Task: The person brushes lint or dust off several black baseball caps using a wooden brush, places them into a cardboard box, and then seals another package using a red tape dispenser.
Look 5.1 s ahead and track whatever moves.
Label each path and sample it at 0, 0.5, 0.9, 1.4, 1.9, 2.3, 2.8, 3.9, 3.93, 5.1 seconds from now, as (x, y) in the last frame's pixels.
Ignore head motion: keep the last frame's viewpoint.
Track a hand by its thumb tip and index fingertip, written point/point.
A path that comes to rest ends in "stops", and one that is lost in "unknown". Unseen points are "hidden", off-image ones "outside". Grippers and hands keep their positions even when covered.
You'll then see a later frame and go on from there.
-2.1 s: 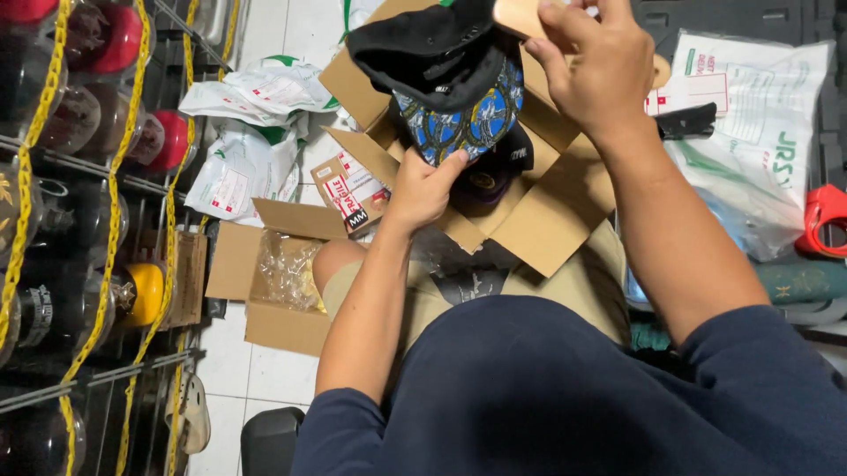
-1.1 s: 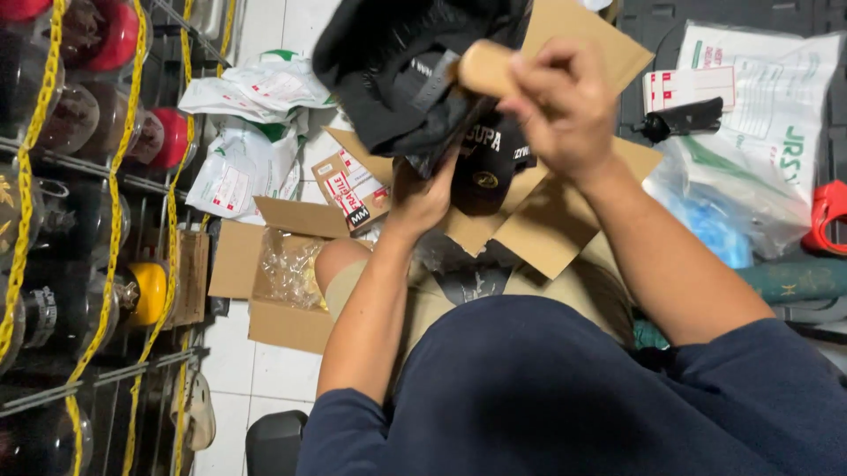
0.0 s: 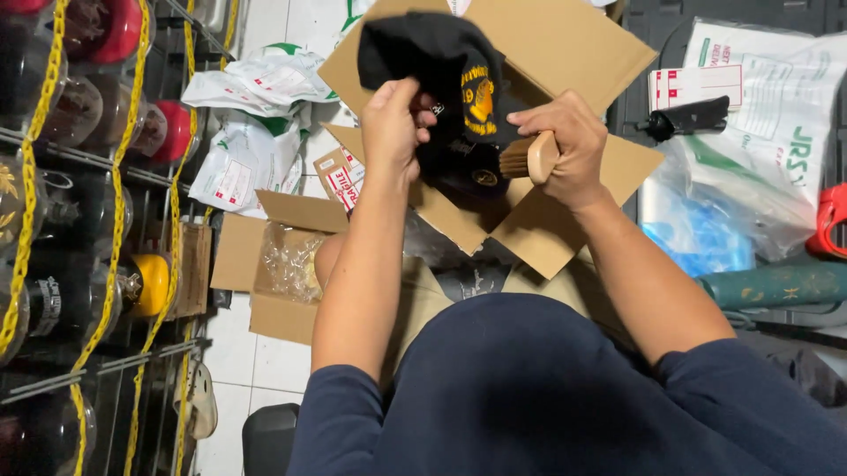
black Eagles cap: (430, 73) (427, 68) (431, 69) (417, 47) (419, 45) (429, 63) (445, 49) (424, 58) (422, 57) (414, 31)
wooden brush: (532, 157) (512, 160) (529, 99) (491, 16) (553, 21) (461, 13) outside (511, 4) (528, 7) (437, 140)
left hand: (416, 84)/(415, 94) (415, 83)/(409, 86) (353, 86)/(364, 63) (405, 58)/(464, 25) (422, 75)/(476, 45) (430, 88)/(492, 39) (441, 93)/(471, 68) (394, 86)/(467, 40) (388, 85)/(463, 40) (310, 89)/(379, 14)
right hand: (531, 120)/(522, 133) (519, 127)/(513, 134) (513, 94)/(520, 112) (500, 40)/outside (564, 27)/outside (479, 36)/outside (584, 5)/outside (529, 24)/outside (540, 26)/outside (461, 161)/(445, 127)

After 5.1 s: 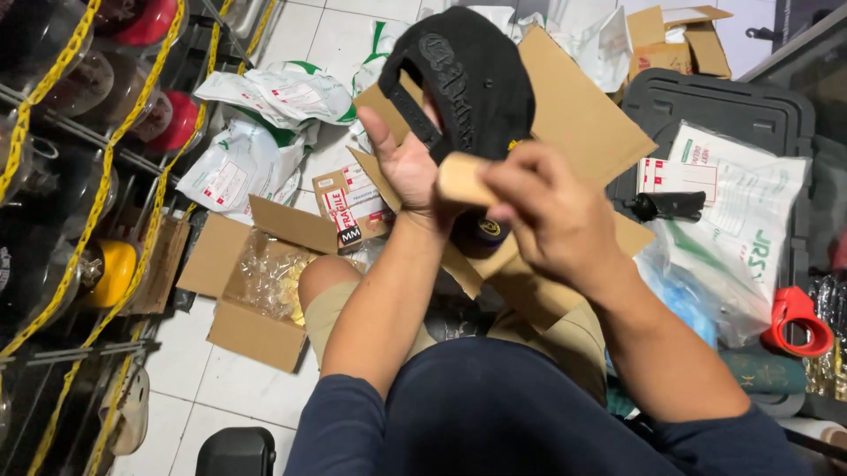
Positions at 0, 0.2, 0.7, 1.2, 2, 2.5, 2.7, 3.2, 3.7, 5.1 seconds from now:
black Eagles cap: (470, 82) (471, 100) (474, 98) (475, 108) (522, 128) (500, 141) (517, 147) (520, 135) (501, 134) (462, 141)
wooden brush: (476, 181) (563, 85) (536, 104) (511, 175) (511, 237) (593, 151) (638, 147) (662, 118) (564, 164) (511, 189)
left hand: (362, 112)/(443, 62) (373, 123)/(460, 69) (379, 120)/(469, 71) (359, 116)/(444, 68) (420, 125)/(491, 79) (471, 149)/(441, 81) (483, 150)/(486, 100) (471, 114)/(480, 99) (439, 89)/(425, 78) (452, 169)/(456, 158)
right hand: (495, 203)/(487, 171) (579, 108)/(580, 75) (557, 126)/(558, 95) (536, 192)/(525, 169) (543, 175)/(552, 174) (539, 161)/(553, 145) (573, 155)/(599, 143) (600, 129)/(604, 114) (558, 140)/(532, 123) (500, 165)/(509, 168)

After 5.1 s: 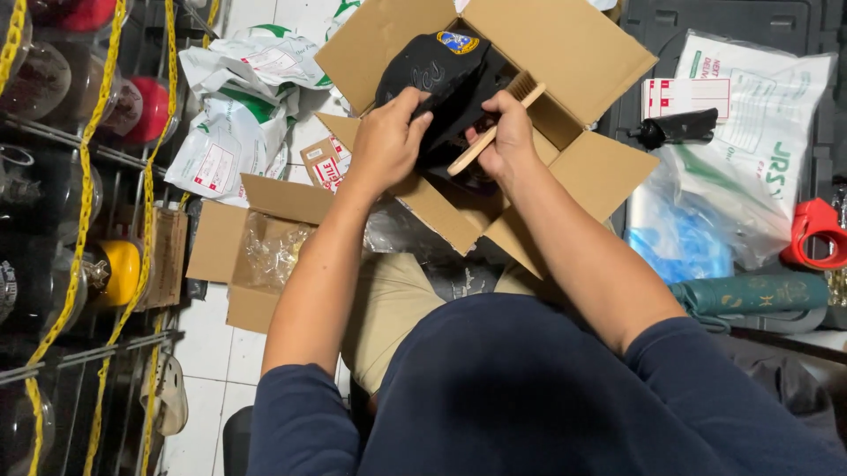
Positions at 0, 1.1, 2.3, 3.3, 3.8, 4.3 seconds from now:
black Eagles cap: (434, 82) (436, 35) (497, 32) (559, 46) (549, 59) (496, 104)
wooden brush: (496, 130) (520, 67) (546, 102) (565, 131) (571, 139) (531, 206)
black SUMAGUPA cap stacked on purple-brimmed cap: (470, 169) (470, 169) (470, 169) (471, 142) (477, 148) hidden
left hand: (425, 115)/(428, 102) (448, 48)/(437, 35) (452, 88)/(400, 84) (469, 198)/(447, 147) (483, 137)/(467, 158) (428, 119)/(447, 79)
right hand: (481, 104)/(492, 107) (461, 84)/(489, 67) (585, 57)/(543, 24) (673, 70)/(637, 40) (658, 80)/(623, 56) (613, 101)/(584, 78)

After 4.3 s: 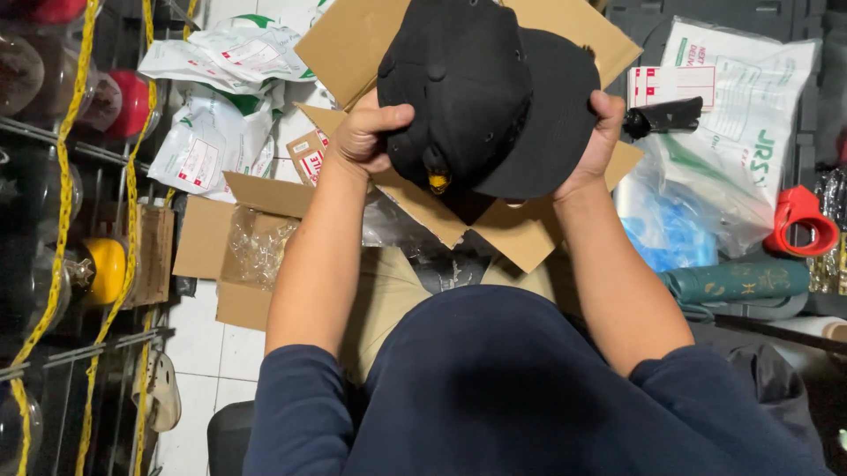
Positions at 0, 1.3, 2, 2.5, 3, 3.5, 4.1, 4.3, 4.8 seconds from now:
black Eagles cap: (479, 99) (576, 70) (540, 92) (440, 99) (458, 136) hidden hidden hidden (414, 70)
wooden brush: (516, 201) (559, 157) (586, 153) (489, 136) (513, 107) (506, 130) (521, 119) (521, 130) (532, 111)
black SUMAGUPA cap stacked on purple-brimmed cap: hidden (454, 128) (375, 36) (335, 33) (395, 41) (428, 65) (433, 89) (436, 95) (437, 108)
left hand: (410, 115)/(429, 73) (453, 169)/(457, 164) (384, 84)/(375, 61) (352, 87)/(350, 61) (415, 86)/(426, 71) (443, 96)/(457, 88) (469, 98)/(472, 74) (433, 73)/(434, 46) (492, 99)/(489, 97)
right hand: (595, 95)/(566, 72) (681, 103)/(641, 83) (630, 99)/(607, 76) (489, 104)/(481, 103) (481, 110)/(514, 111) (495, 97)/(492, 106) (495, 91)/(500, 98) (493, 133)/(513, 114) (508, 114)/(521, 97)

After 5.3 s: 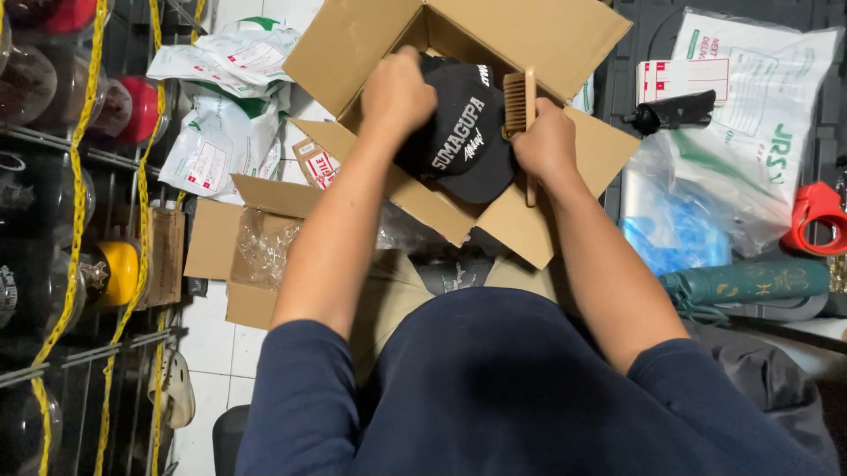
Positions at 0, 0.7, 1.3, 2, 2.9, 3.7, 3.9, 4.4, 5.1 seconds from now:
wooden brush: (524, 122) (549, 131) (507, 138) (521, 156) (532, 158) (531, 166) (532, 165) (538, 169) (719, 113)
black SUMAGUPA cap stacked on purple-brimmed cap: (461, 132) (480, 134) (451, 132) (470, 136) (482, 142) (478, 144) (480, 141) (490, 141) (540, 107)
left hand: (419, 90)/(415, 72) (425, 113)/(419, 93) (394, 102)/(386, 81) (475, 175)/(474, 91) (475, 170)/(467, 87) (476, 171)/(468, 87) (480, 173)/(469, 83) (484, 171)/(473, 83) (491, 157)/(478, 80)
right hand: (518, 139)/(524, 119) (543, 144)/(548, 127) (488, 159)/(516, 140) (499, 148)/(505, 150) (512, 141)/(513, 149) (507, 167)/(515, 160) (510, 169)/(514, 161) (515, 169)/(519, 160) (717, 124)/(739, 93)

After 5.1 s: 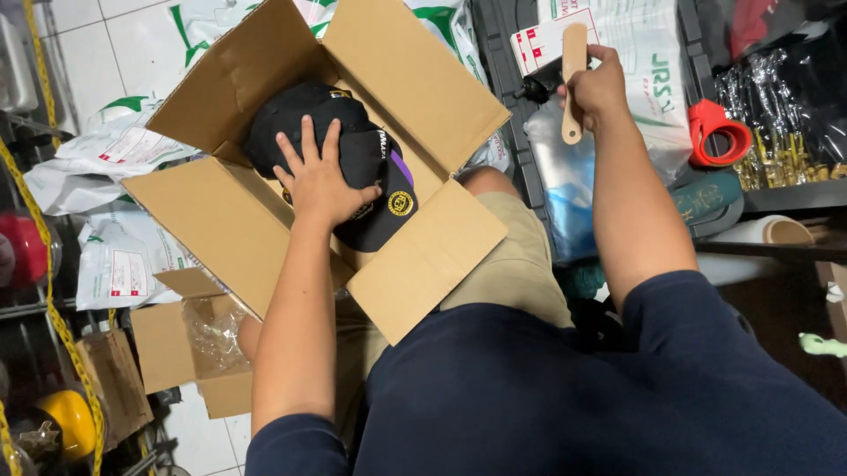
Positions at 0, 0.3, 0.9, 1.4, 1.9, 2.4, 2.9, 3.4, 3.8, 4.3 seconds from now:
wooden brush: (573, 79) (575, 48) (553, 16) (560, 31) stops
black SUMAGUPA cap stacked on purple-brimmed cap: (364, 178) (372, 157) (356, 139) (347, 160) (314, 200) (314, 200) (314, 200) (314, 200) hidden hidden
large cardboard box: (331, 161) (331, 161) (331, 161) (331, 161) (344, 152) (345, 151) (331, 163) (338, 152) stops
left hand: (378, 193)/(336, 123) (381, 188)/(338, 119) (378, 186)/(337, 116) (383, 186)/(340, 115) (234, 90)/(153, 65) (346, 218)/(309, 157) (326, 205)/(296, 155) (297, 144)/(261, 107) (337, 151)/(292, 94) (319, 128)/(286, 98)
right hand: (579, 86)/(588, 50) (578, 68)/(568, 53) (544, 69)/(546, 65) (523, 103)/(519, 87) (452, 190)/(459, 158) (423, 166)/(460, 134) (445, 183)/(410, 176) (440, 186)/(413, 178) (439, 192)/(418, 188) (390, 240)/(382, 183)

